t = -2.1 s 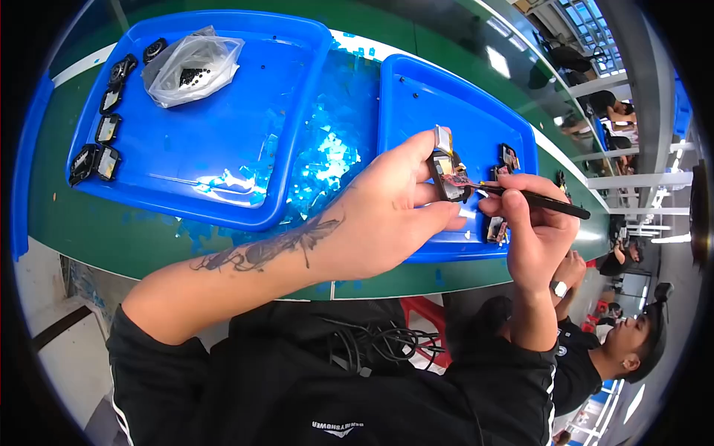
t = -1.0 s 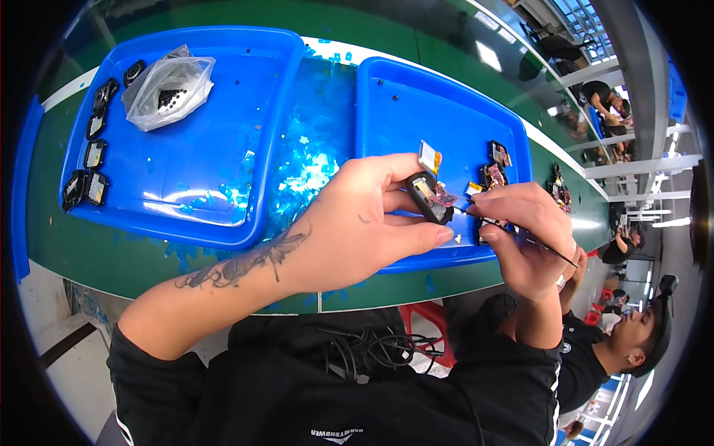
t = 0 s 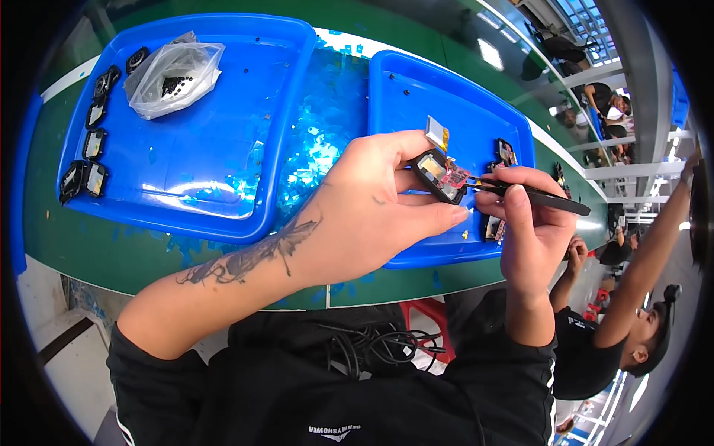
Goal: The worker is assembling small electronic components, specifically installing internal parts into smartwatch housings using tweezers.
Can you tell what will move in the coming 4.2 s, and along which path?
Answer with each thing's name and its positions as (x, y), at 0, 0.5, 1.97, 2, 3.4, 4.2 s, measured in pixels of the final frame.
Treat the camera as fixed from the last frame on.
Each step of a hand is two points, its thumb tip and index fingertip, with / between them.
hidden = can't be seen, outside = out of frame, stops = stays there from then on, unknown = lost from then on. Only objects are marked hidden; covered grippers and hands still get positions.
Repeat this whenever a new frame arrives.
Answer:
black tweezers: (533, 195) (528, 196) (523, 215) (525, 212) (499, 186) (450, 97)
smartwatch housing with circuit board and battery: (440, 175) (439, 179) (439, 187) (439, 185) (479, 181) (396, 98)
left hand: (461, 220)/(455, 148) (456, 221)/(450, 157) (452, 229)/(450, 161) (449, 228)/(447, 160) (444, 212)/(450, 141) (399, 134)/(372, 73)
right hand: (509, 187)/(504, 170) (505, 184)/(500, 170) (495, 201)/(495, 186) (495, 199)/(495, 184) (441, 198)/(448, 183) (413, 125)/(416, 124)

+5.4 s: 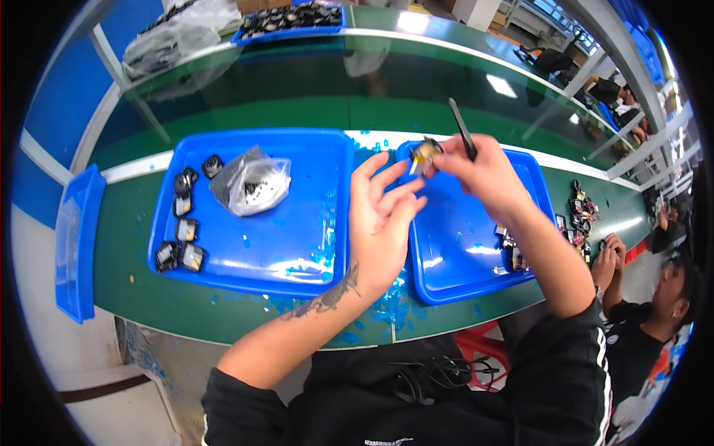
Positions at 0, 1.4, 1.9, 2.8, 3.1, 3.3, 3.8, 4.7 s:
black tweezers: (463, 130) (535, 178) (520, 172) (496, 167) (491, 153) (503, 154) (492, 179) (500, 199)
smartwatch housing with circuit board and battery: (425, 155) (547, 128) stops
smartwatch housing with circuit board and battery: hidden (581, 207) (581, 207) (581, 207) (581, 207) (555, 204) (537, 196) (633, 210)
right hand: (437, 160)/(433, 163) (531, 194)/(534, 188) (512, 189)/(513, 184) (497, 182)/(498, 180) (488, 168)/(492, 167) (490, 186)/(504, 163) (487, 206)/(491, 175) (467, 229)/(479, 150)

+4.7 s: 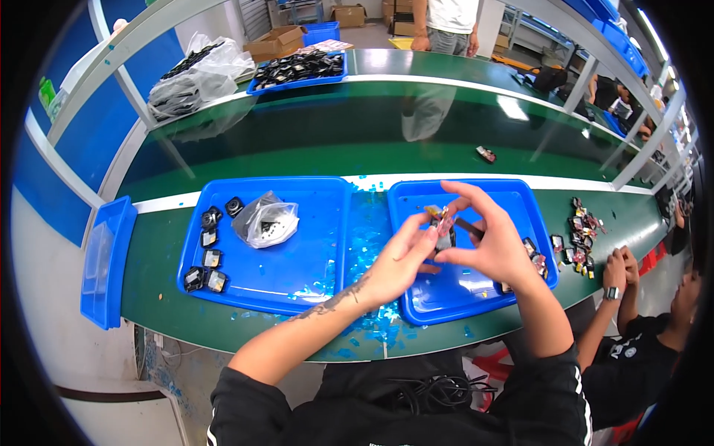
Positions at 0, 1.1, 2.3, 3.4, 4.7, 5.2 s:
black tweezers: (470, 227) (462, 264) (474, 255) (480, 253) (464, 291) (483, 257)
smartwatch housing with circuit board and battery: (442, 230) (409, 242) (418, 248) (383, 256) (384, 262) (380, 261)
left hand: (430, 228)/(436, 214) (406, 237)/(426, 238) (431, 259)/(429, 262) (438, 258)/(437, 262) (439, 260)/(440, 269) (443, 263)/(441, 268)
right hand: (442, 256)/(447, 186) (432, 259)/(432, 246) (446, 261)/(449, 255) (452, 256)/(452, 248) (455, 267)/(455, 260) (462, 264)/(461, 257)

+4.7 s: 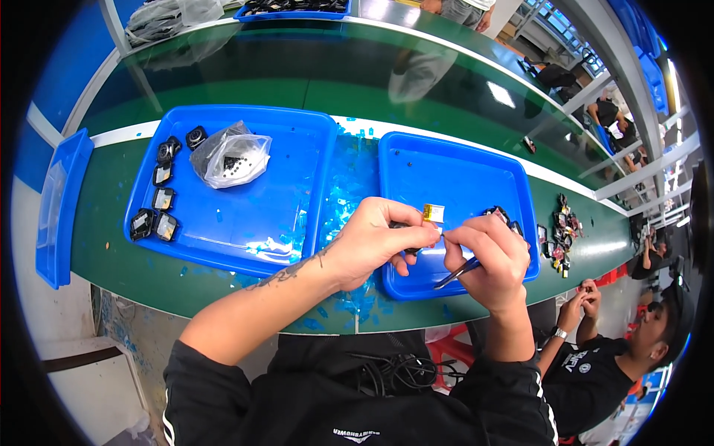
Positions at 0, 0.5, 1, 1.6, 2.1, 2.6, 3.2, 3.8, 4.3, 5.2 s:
black tweezers: (460, 271) (484, 236) (443, 157) (259, 157) hidden hidden (507, 247) (491, 250) (501, 260) (496, 277)
smartwatch housing with circuit board and battery: (415, 232) (412, 226) (440, 225) (433, 231) (409, 229) (384, 228) (414, 232) (418, 242) (413, 243) (422, 252)
left hand: (436, 230)/(434, 241) (440, 235)/(435, 239) (450, 241)/(442, 237) (443, 235)/(441, 227) (446, 250)/(436, 237) (417, 238)/(414, 230) (437, 244)/(440, 233) (433, 257)/(438, 244) (436, 251)/(440, 243) (435, 273)/(441, 263)
right hand: (451, 241)/(456, 233) (458, 238)/(460, 231) (419, 165)/(427, 167) (265, 165)/(260, 158) (274, 167)/(273, 162) (269, 156)/(263, 149) (463, 241)/(468, 229) (449, 249)/(446, 242) (455, 251)/(461, 239) (448, 263)/(460, 257)

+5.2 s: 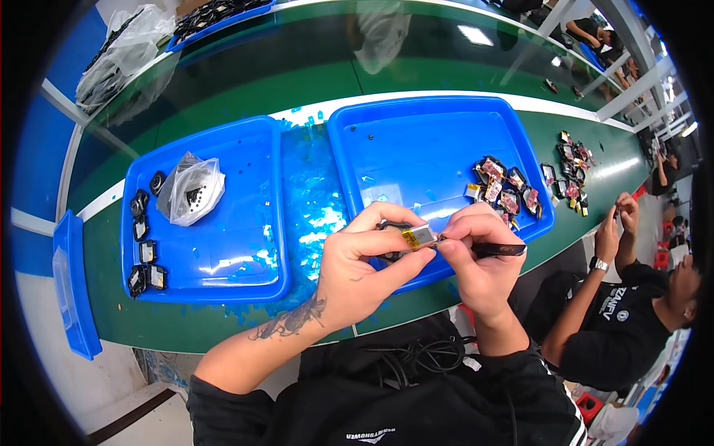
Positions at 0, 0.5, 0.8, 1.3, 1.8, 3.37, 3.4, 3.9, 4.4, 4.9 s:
black tweezers: (496, 250) (493, 270) (490, 277) (502, 249) (490, 231) (502, 247) (502, 247) (483, 230) (487, 236) (522, 258)
smartwatch housing with circuit board and battery: (402, 237) (398, 237) (401, 241) (403, 245) (402, 247) (403, 251) (403, 251) (403, 255) (403, 254) (404, 237)
left hand: (422, 259)/(426, 245) (423, 256)/(427, 243) (426, 262)/(431, 246) (426, 269)/(439, 248) (421, 272)/(436, 252) (415, 278)/(439, 258) (414, 277)/(439, 258) (416, 283)/(443, 264) (421, 282)/(442, 266) (400, 219)/(415, 219)
right hand: (435, 243)/(447, 234) (443, 240)/(457, 230) (441, 242)/(454, 233) (444, 249)/(450, 244) (453, 247)/(439, 239) (447, 266)/(451, 257) (447, 266)/(451, 258) (452, 264)/(447, 258) (457, 267)/(453, 259) (548, 261)/(498, 239)

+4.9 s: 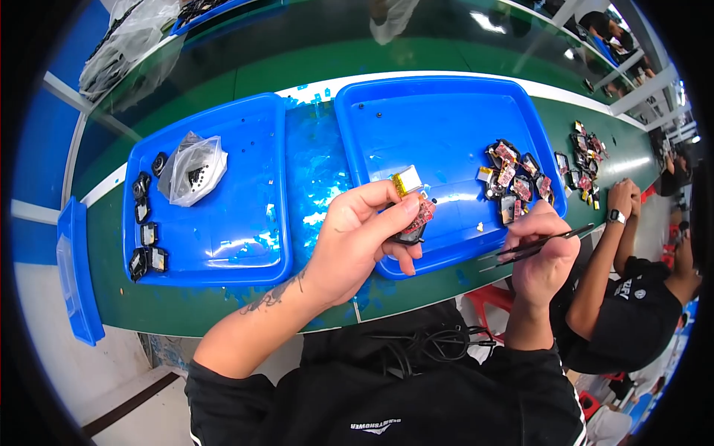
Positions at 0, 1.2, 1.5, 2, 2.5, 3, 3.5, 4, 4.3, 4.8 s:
black tweezers: (535, 246) (489, 260) (486, 263) (497, 245) (506, 203) (494, 229) (491, 212) (494, 210) (488, 220) (493, 218)
smartwatch housing with circuit board and battery: (413, 219) (422, 230) (419, 233) (418, 225) (412, 222) (404, 212) (407, 186) (404, 196) stops
left hand: (410, 199)/(426, 201) (425, 209)/(441, 212) (426, 215)/(437, 221) (418, 221)/(425, 189) (413, 231)/(413, 180) (370, 180)/(391, 179) (386, 181)/(408, 164) (383, 175)/(407, 177) (391, 183)/(406, 181) (400, 187)/(408, 175)
right hand: (563, 250)/(510, 225) (481, 267)/(475, 242) (482, 272)/(475, 246) (484, 241)/(486, 223) (484, 211)/(478, 191) (460, 233)/(466, 214) (460, 213)/(465, 190) (465, 216)/(465, 192) (462, 220)/(462, 201) (470, 225)/(471, 201)

